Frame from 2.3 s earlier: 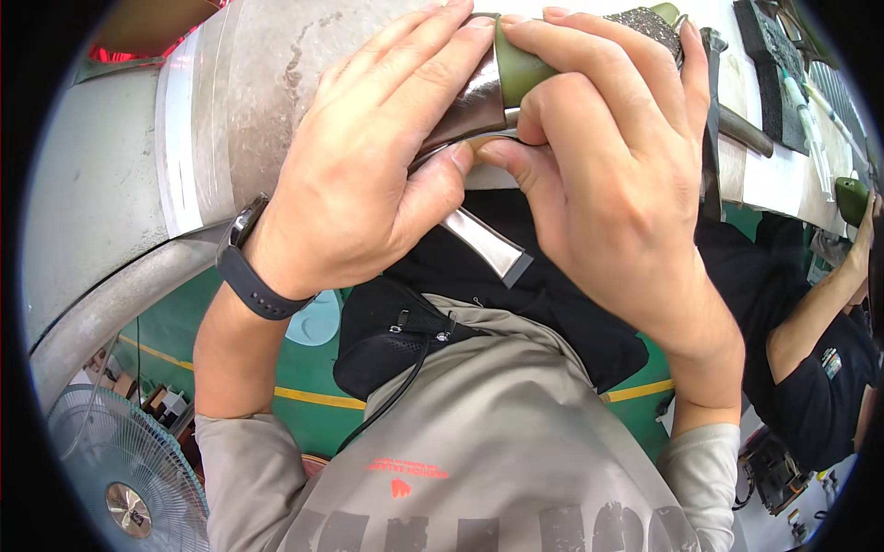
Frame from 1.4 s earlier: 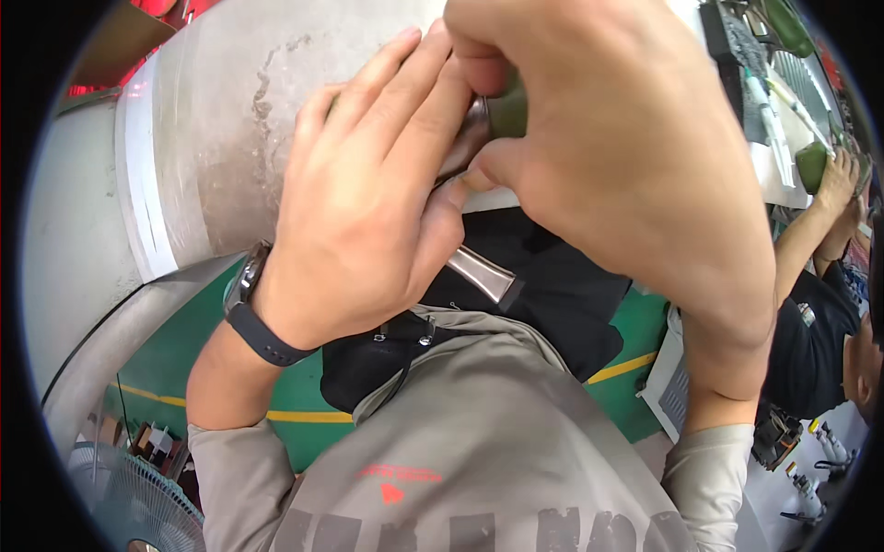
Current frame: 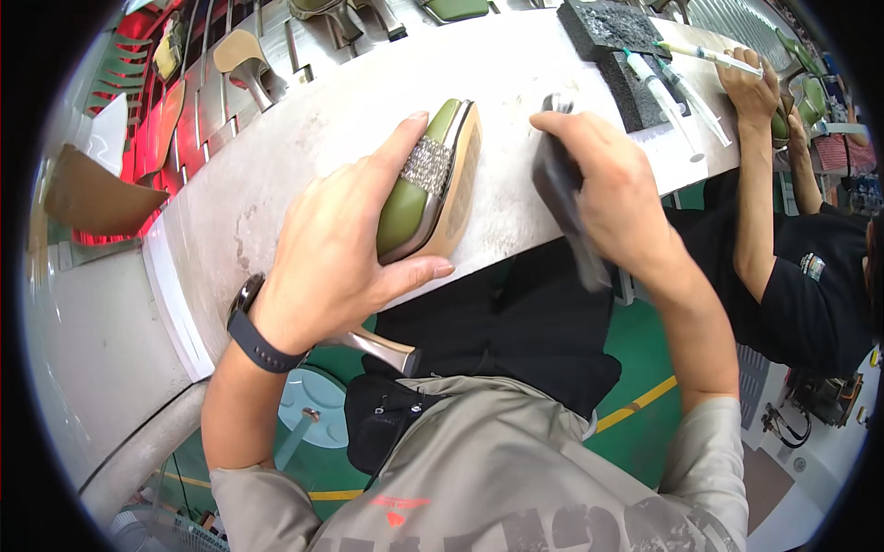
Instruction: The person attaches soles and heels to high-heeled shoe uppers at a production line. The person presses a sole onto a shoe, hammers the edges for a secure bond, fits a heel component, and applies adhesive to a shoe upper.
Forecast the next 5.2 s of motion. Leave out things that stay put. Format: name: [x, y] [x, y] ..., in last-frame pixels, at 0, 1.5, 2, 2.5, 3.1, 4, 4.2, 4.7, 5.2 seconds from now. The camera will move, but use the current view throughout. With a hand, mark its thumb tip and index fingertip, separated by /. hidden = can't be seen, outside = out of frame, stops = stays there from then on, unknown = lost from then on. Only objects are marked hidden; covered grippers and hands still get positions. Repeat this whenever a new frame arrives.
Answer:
green high-heeled shoe with rhinestone strap: [401, 214] [401, 222] [371, 235] [353, 227] [354, 238] [384, 237] stops
cobbler's hammer: [566, 186] [506, 292] [416, 366] [424, 363] [409, 362] [500, 318] [492, 336] [466, 342] [492, 361]
left hand: [435, 262]/[421, 113] [409, 274]/[398, 127] [384, 271]/[375, 132] [353, 242]/[338, 189] [332, 226]/[334, 192] [384, 322]/[343, 197] [383, 321]/[342, 196] [382, 305]/[338, 188] [390, 312]/[340, 191]
right hand: [569, 158]/[542, 112] [446, 292]/[437, 216] [390, 336]/[382, 299] [397, 333]/[382, 290] [378, 357]/[362, 302] [438, 331]/[433, 255] [436, 336]/[430, 271] [425, 319]/[415, 266] [438, 342]/[432, 283]

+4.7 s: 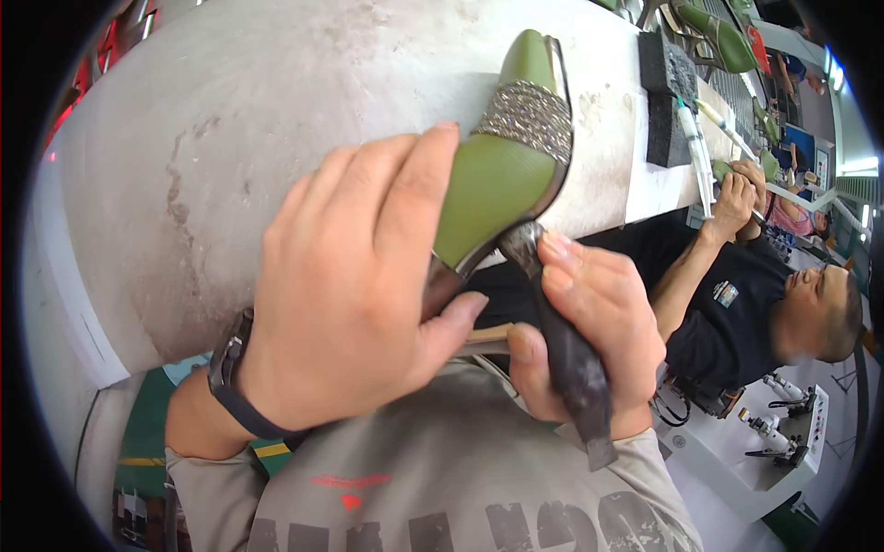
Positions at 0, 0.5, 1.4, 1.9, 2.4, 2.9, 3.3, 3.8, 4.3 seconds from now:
green high-heeled shoe with rhinestone strap: [477, 214] [480, 213] [464, 208] [666, 430] [598, 464] [665, 437] [427, 323] [372, 222] [345, 223]
cobbler's hammer: [566, 345] [585, 362] [623, 275] [757, 467] [782, 493] [700, 544] [610, 466] [631, 336] [580, 272]
left hand: [433, 288]/[457, 124] [441, 298]/[457, 129] [446, 241]/[472, 89] [663, 410]/[834, 316] [608, 400]/[766, 394] [687, 400]/[842, 356] [501, 370]/[510, 394] [461, 293]/[430, 286] [451, 296]/[426, 306]
right hand: [514, 317]/[557, 267] [522, 342]/[562, 286] [593, 259]/[586, 212] [725, 507]/[776, 430] [770, 542]/[794, 425] outside/[731, 527] [562, 470]/[586, 442] [600, 346]/[601, 286] [579, 281]/[545, 248]

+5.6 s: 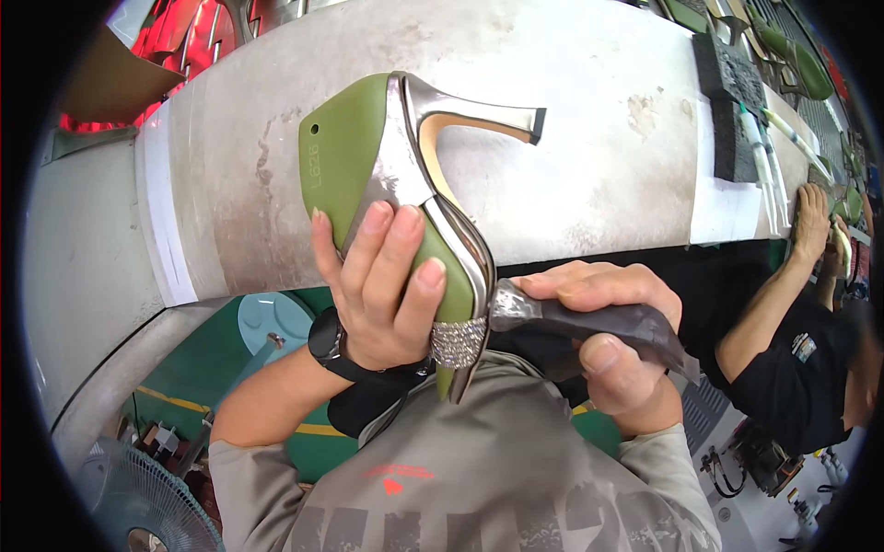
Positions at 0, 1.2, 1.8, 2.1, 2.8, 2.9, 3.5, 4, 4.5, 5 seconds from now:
green high-heeled shoe with rhinestone strap: [414, 214] [420, 219] [416, 209] [414, 214] [414, 195] [422, 189] [372, 197] [445, 201] [457, 211] [460, 207]
cobbler's hammer: [594, 324] [615, 132] [610, 165] [602, 333] [716, 367] [601, 377] [626, 117] stops
green-tipped glue syringe: [758, 155] [758, 155] [758, 155] [758, 155] [758, 155] [758, 155] [758, 155] [658, 238] [540, 277] [544, 298]
left hand: [438, 267]/[437, 247] [473, 282]/[455, 260] [463, 271]/[446, 251] [448, 268]/[439, 249] [443, 244]/[435, 218] [434, 243]/[426, 214] [305, 106]/[381, 99] [436, 167]/[411, 109] [448, 162]/[422, 107] [446, 159]/[419, 111]
right hand: [574, 342]/[567, 289] [713, 77]/[625, 69] [641, 66]/[583, 109] [697, 368]/[652, 325] [770, 410]/[732, 359] [665, 384]/[634, 348] [747, 200]/[750, 164] [610, 321]/[642, 235] [501, 389]/[509, 316] [522, 406]/[522, 339]

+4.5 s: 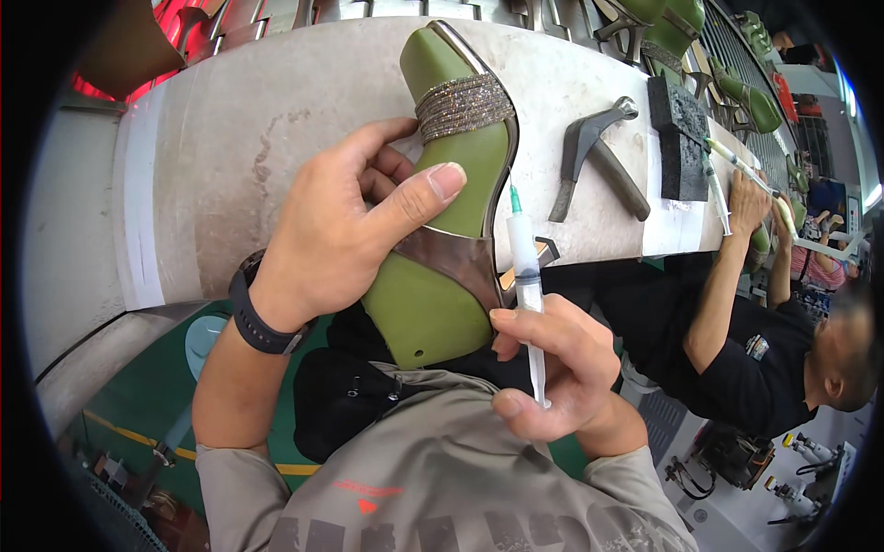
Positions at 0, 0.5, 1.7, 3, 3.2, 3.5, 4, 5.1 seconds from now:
green high-heeled shoe with rhinestone strap: [449, 221] [450, 218] [357, 206] [89, 206] stops
green-tipped glue syringe: [526, 276] [531, 293] [716, 183] [714, 172] stops
tan sole with metallic heel: [705, 69] [705, 69] [705, 69] [705, 69] [692, 65] [709, 58] outside [459, 81]
left hand: [457, 171]/[421, 127] [455, 169]/[417, 131] [383, 192]/[368, 133] [384, 234]/[371, 141] [391, 251]/[360, 168] [385, 272]/[355, 193] [386, 278]/[356, 201] [120, 103]/[133, 45]
right hand: [489, 386]/[501, 310] [514, 397]/[512, 332] [743, 188]/[704, 158] [715, 57]/[714, 57] [710, 94]/[711, 96] [723, 82]/[724, 81] outside [437, 73]/[416, 78]

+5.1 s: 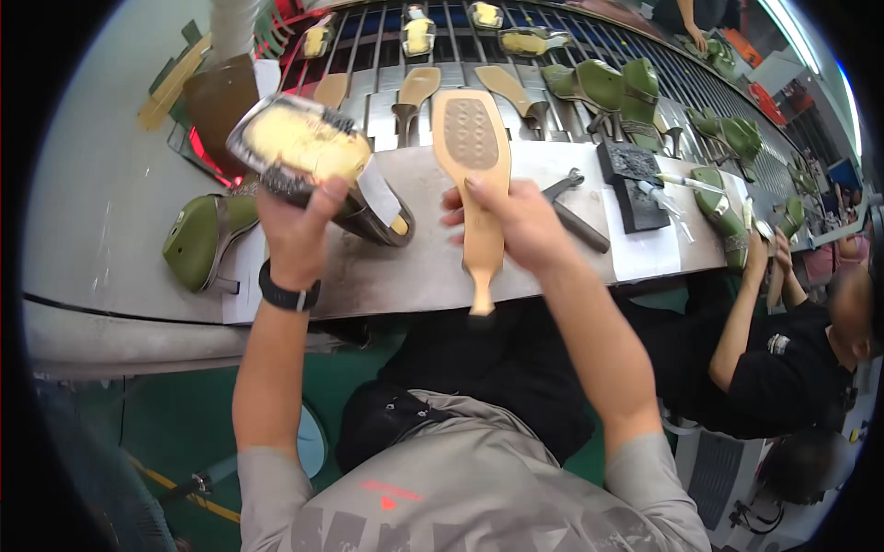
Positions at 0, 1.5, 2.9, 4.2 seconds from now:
tan sole with metallic heel: [477, 186] [501, 267] [448, 318] [518, 236]
shoe upper on green last with glued underside: [325, 166] [379, 181] [393, 246] [450, 245]
left hand: [340, 179]/[327, 151] [315, 126]/[367, 113] [304, 213]/[438, 215] [455, 144]/[494, 112]
right hand: [465, 184]/[457, 187] [559, 339]/[542, 318] [463, 347]/[449, 368] [541, 211]/[496, 217]

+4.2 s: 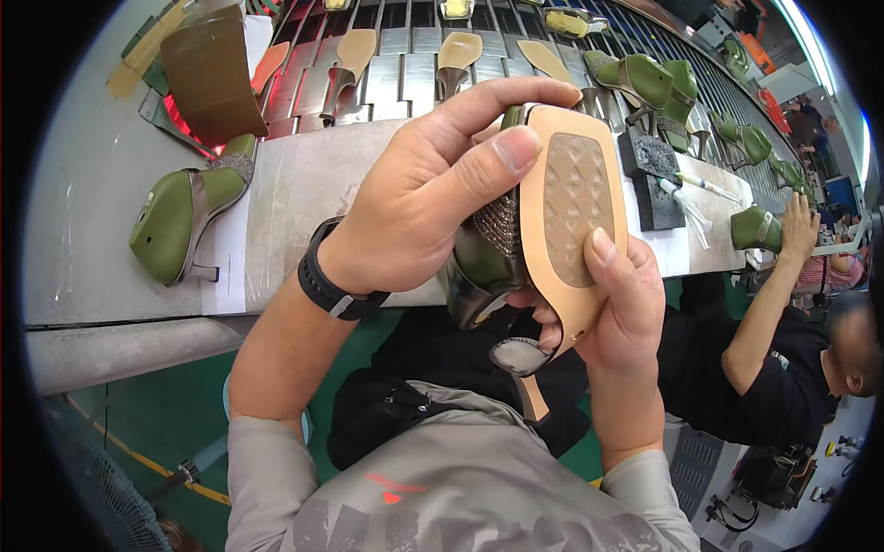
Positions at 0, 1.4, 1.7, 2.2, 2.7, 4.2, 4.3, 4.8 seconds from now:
tan sole with metallic heel: [566, 241] [510, 374] [471, 382] [400, 375] [348, 344] [421, 359] [424, 358] [544, 284]
shoe upper on green last with glued underside: [490, 248] [490, 295] [469, 310] [439, 309] [396, 289] [444, 293] [448, 289] [540, 242]
left hand: [527, 128]/[558, 91] [458, 394]/[488, 268] [468, 377]/[425, 318] [371, 277]/[321, 263] [246, 235]/[271, 222] [420, 290]/[334, 170] [403, 254]/[352, 146] [372, 172]/[434, 184]
right hand: [600, 219]/[537, 214] [513, 385]/[507, 380] [480, 402]/[492, 400] [420, 420]/[438, 393] [407, 345]/[452, 358] [452, 374]/[485, 378] [461, 366]/[498, 366] [683, 238]/[655, 207]

